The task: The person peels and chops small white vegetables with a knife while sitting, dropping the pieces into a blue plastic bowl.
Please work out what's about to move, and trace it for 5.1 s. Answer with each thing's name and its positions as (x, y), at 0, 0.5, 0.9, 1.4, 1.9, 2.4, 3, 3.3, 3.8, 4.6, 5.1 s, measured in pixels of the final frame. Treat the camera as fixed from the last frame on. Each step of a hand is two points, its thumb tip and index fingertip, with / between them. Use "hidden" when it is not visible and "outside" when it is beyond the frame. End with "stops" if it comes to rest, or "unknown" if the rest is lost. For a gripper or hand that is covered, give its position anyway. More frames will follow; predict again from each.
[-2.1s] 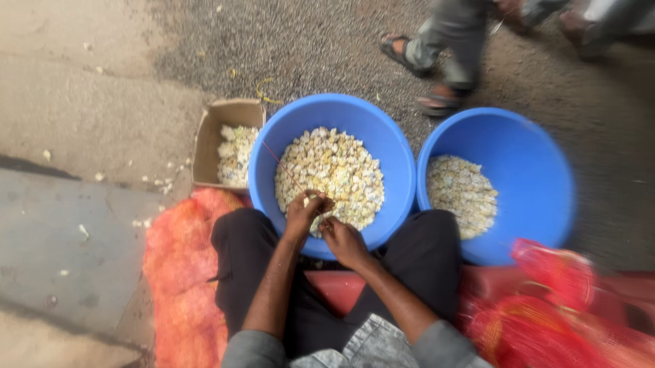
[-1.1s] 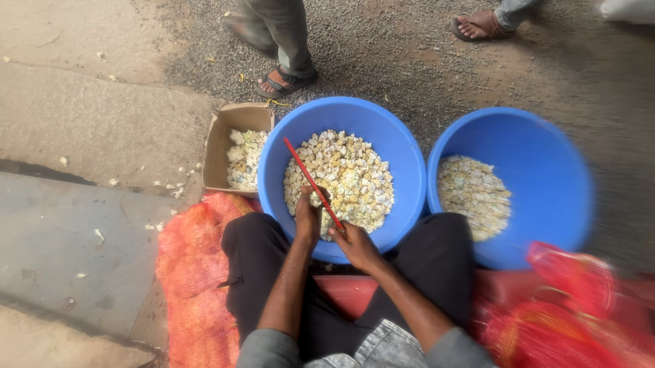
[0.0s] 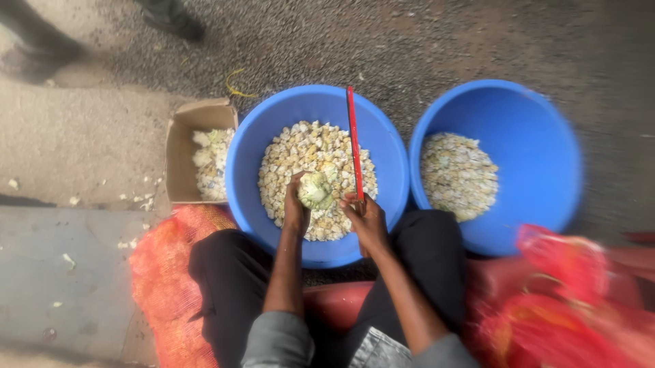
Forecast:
long red knife: (356, 164) (333, 166) (347, 166) (311, 181) (292, 186) (310, 189) (330, 176) (294, 183) (299, 177) (346, 172) (348, 161)
cauliflower chunk: (314, 189) (327, 217) (295, 200) (306, 203) (311, 217) (307, 206) (263, 182) (301, 203) (313, 203) hidden hidden
cauliflower chunk: hidden hidden hidden hidden hidden hidden hidden hidden hidden (302, 196) (331, 207)
left hand: (296, 180)/(309, 174) (330, 203)/(327, 202) (308, 197)/(296, 192) (294, 197)/(310, 190) (308, 202)/(318, 208) (296, 198)/(307, 192) (269, 177)/(270, 175) (277, 187)/(308, 195) (316, 188)/(322, 187) (317, 199)/(291, 195) (336, 211)/(325, 195)
right hand: (341, 204)/(346, 199) (331, 223)/(341, 213) (332, 226)/(337, 212) (322, 228)/(324, 230) (315, 240)/(317, 239) (316, 236)/(320, 240) (330, 219)/(331, 227) (311, 231)/(319, 234) (314, 231)/(318, 234) (335, 213)/(336, 217) (344, 222)/(352, 206)

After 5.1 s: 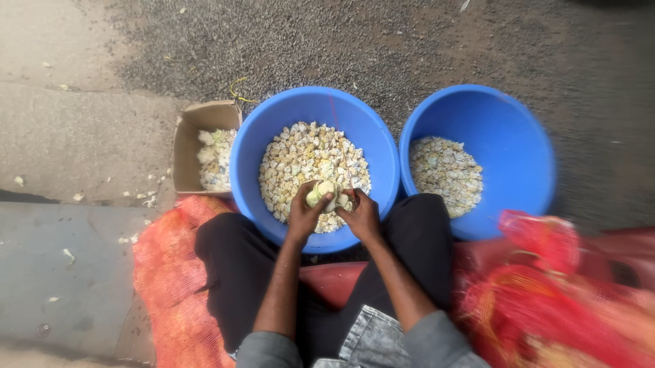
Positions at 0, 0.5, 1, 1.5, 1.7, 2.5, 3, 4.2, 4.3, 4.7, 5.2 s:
long red knife: (339, 153) (323, 172) (327, 175) (303, 189) (305, 186) (317, 185) (345, 169) (343, 153) (355, 156) (383, 154) (377, 150)
cauliflower chunk: (324, 194) (316, 199) (335, 212) (317, 195) (318, 194) (319, 195) (195, 113) hidden hidden hidden hidden
cauliflower chunk: hidden hidden hidden (363, 199) (363, 199) (363, 199) (363, 199) hidden hidden (347, 217) (350, 192)
left hand: (329, 195)/(319, 184) (318, 202)/(305, 190) (341, 204)/(346, 202) (297, 182)/(319, 179) (301, 182)/(320, 186) (307, 184)/(318, 177) (208, 111)/(184, 95) (288, 179)/(286, 179) (292, 188)/(289, 189) (357, 222)/(335, 203) (356, 199)/(348, 175)
right hand: (336, 208)/(343, 194) (331, 215)/(344, 211) (338, 206)/(345, 204) (326, 226)/(330, 227) (327, 223)/(331, 226) (324, 225)/(327, 228) (338, 211)/(337, 211) (347, 200)/(346, 203) (354, 198)/(353, 202) (369, 190)/(363, 193) (361, 191)/(366, 184)

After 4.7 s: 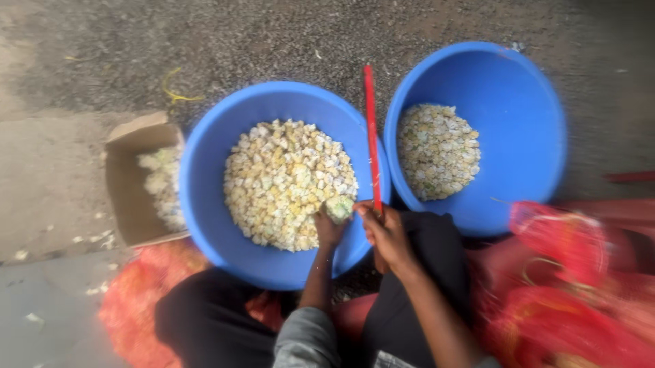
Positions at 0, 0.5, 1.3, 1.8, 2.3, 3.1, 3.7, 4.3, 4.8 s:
long red knife: (374, 158) (364, 154) (338, 173) (306, 187) (278, 200) (327, 189) (292, 201) (261, 212) (264, 214)
cauliflower chunk: (339, 209) (338, 200) (294, 222) (299, 221) (308, 224) (295, 223) (285, 221) (283, 224) (289, 229)
left hand: (350, 218)/(322, 200) (346, 216)/(333, 185) (308, 222)/(292, 205) (270, 225)/(298, 202) (300, 220)/(311, 223) (110, 185)/(117, 167) (260, 229)/(289, 216) (294, 225)/(289, 215) (282, 221)/(294, 213)
right hand: (361, 210)/(354, 210) (351, 211)/(355, 196) (329, 235)/(337, 215) (321, 253)/(328, 257) (311, 250)/(319, 255) (330, 242)/(341, 247) (304, 260)/(321, 264) (303, 259)/(310, 259) (301, 257)/(311, 260)

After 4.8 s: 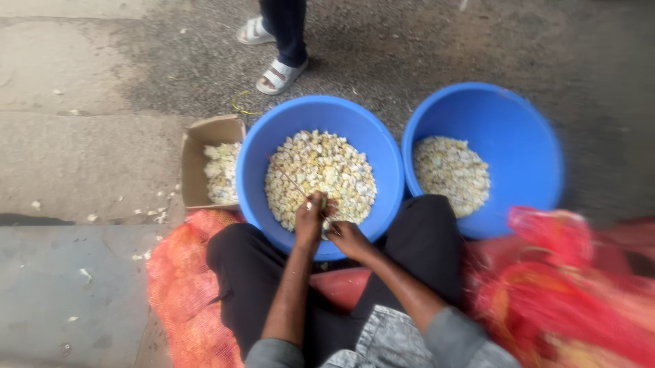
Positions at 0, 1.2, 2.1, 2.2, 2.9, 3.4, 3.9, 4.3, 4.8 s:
long red knife: (301, 191) (386, 164) (300, 176) (309, 172) (372, 148) (364, 149) (357, 150) (351, 150) (343, 161)
cauliflower chunk: hidden (343, 164) (325, 200) (323, 197) (337, 199) (340, 190) (310, 181) (329, 191) (330, 194)
left hand: (317, 191)/(326, 191) (329, 164)/(333, 157) (323, 183)/(330, 182) (320, 178)/(328, 181) (326, 182)/(335, 183) (341, 192)/(338, 180) (317, 181)/(314, 173) (337, 192)/(334, 186) (341, 192)/(338, 190)
right hand: (325, 232)/(333, 236) (375, 206)/(378, 215) (335, 218)/(348, 224) (331, 218)/(346, 223) (352, 186)/(352, 189) (343, 190)/(348, 188) (350, 194)/(358, 184) (340, 199)/(355, 194) (345, 202)/(349, 189)

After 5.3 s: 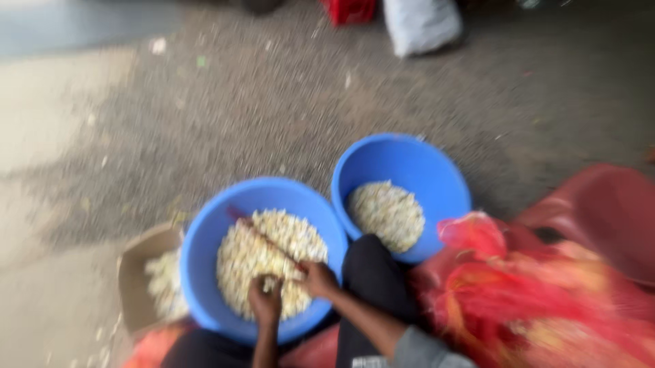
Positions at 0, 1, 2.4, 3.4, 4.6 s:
long red knife: (274, 247) (276, 218) hidden (269, 263) (242, 288)
cauliflower chunk with stalk: hidden (300, 291) (252, 298) (255, 287) (241, 314)
left hand: (280, 277)/(272, 277) (309, 292)/(291, 282) (248, 291)/(246, 282) (239, 292)/(246, 278) (228, 301)/(233, 271)
right hand: (289, 280)/(297, 269) (291, 258)/(289, 254) (279, 296)/(282, 287) (288, 311)/(286, 306) (273, 330)/(280, 332)

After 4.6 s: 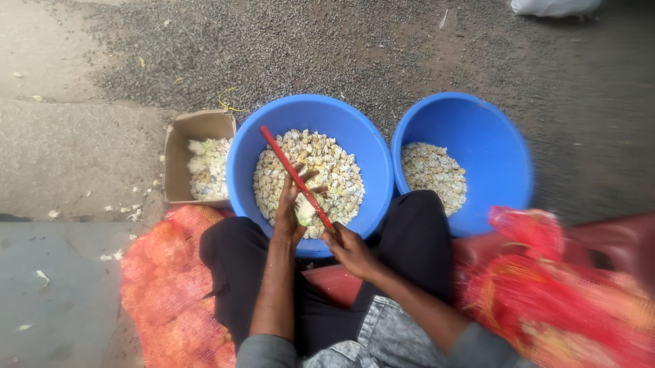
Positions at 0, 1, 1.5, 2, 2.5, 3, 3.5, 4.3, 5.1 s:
long red knife: (304, 189) (310, 192) (303, 185) (301, 181) (269, 116) (336, 142) (341, 149) (348, 152) (355, 150)
cauliflower chunk with stalk: (306, 210) (314, 215) (314, 212) (303, 206) (265, 181) hidden hidden hidden hidden
white cauliflower floret: hidden hidden hidden hidden hidden (336, 192) (329, 201) (332, 199) (331, 204)
left hand: (302, 192)/(306, 169) (323, 198)/(324, 182) (316, 196)/(312, 181) (283, 188)/(299, 175) (254, 194)/(271, 176) (332, 194)/(325, 180) (335, 199)/(330, 191) (335, 200)/(328, 191) (341, 205)/(333, 197)
right hand: (322, 236)/(325, 240) (326, 244)/(334, 253) (323, 240)/(333, 248) (318, 228)/(322, 231) (274, 178)/(281, 178) (336, 200)/(340, 183) (338, 206)/(348, 193) (337, 202)/(346, 200) (345, 195)/(346, 195)

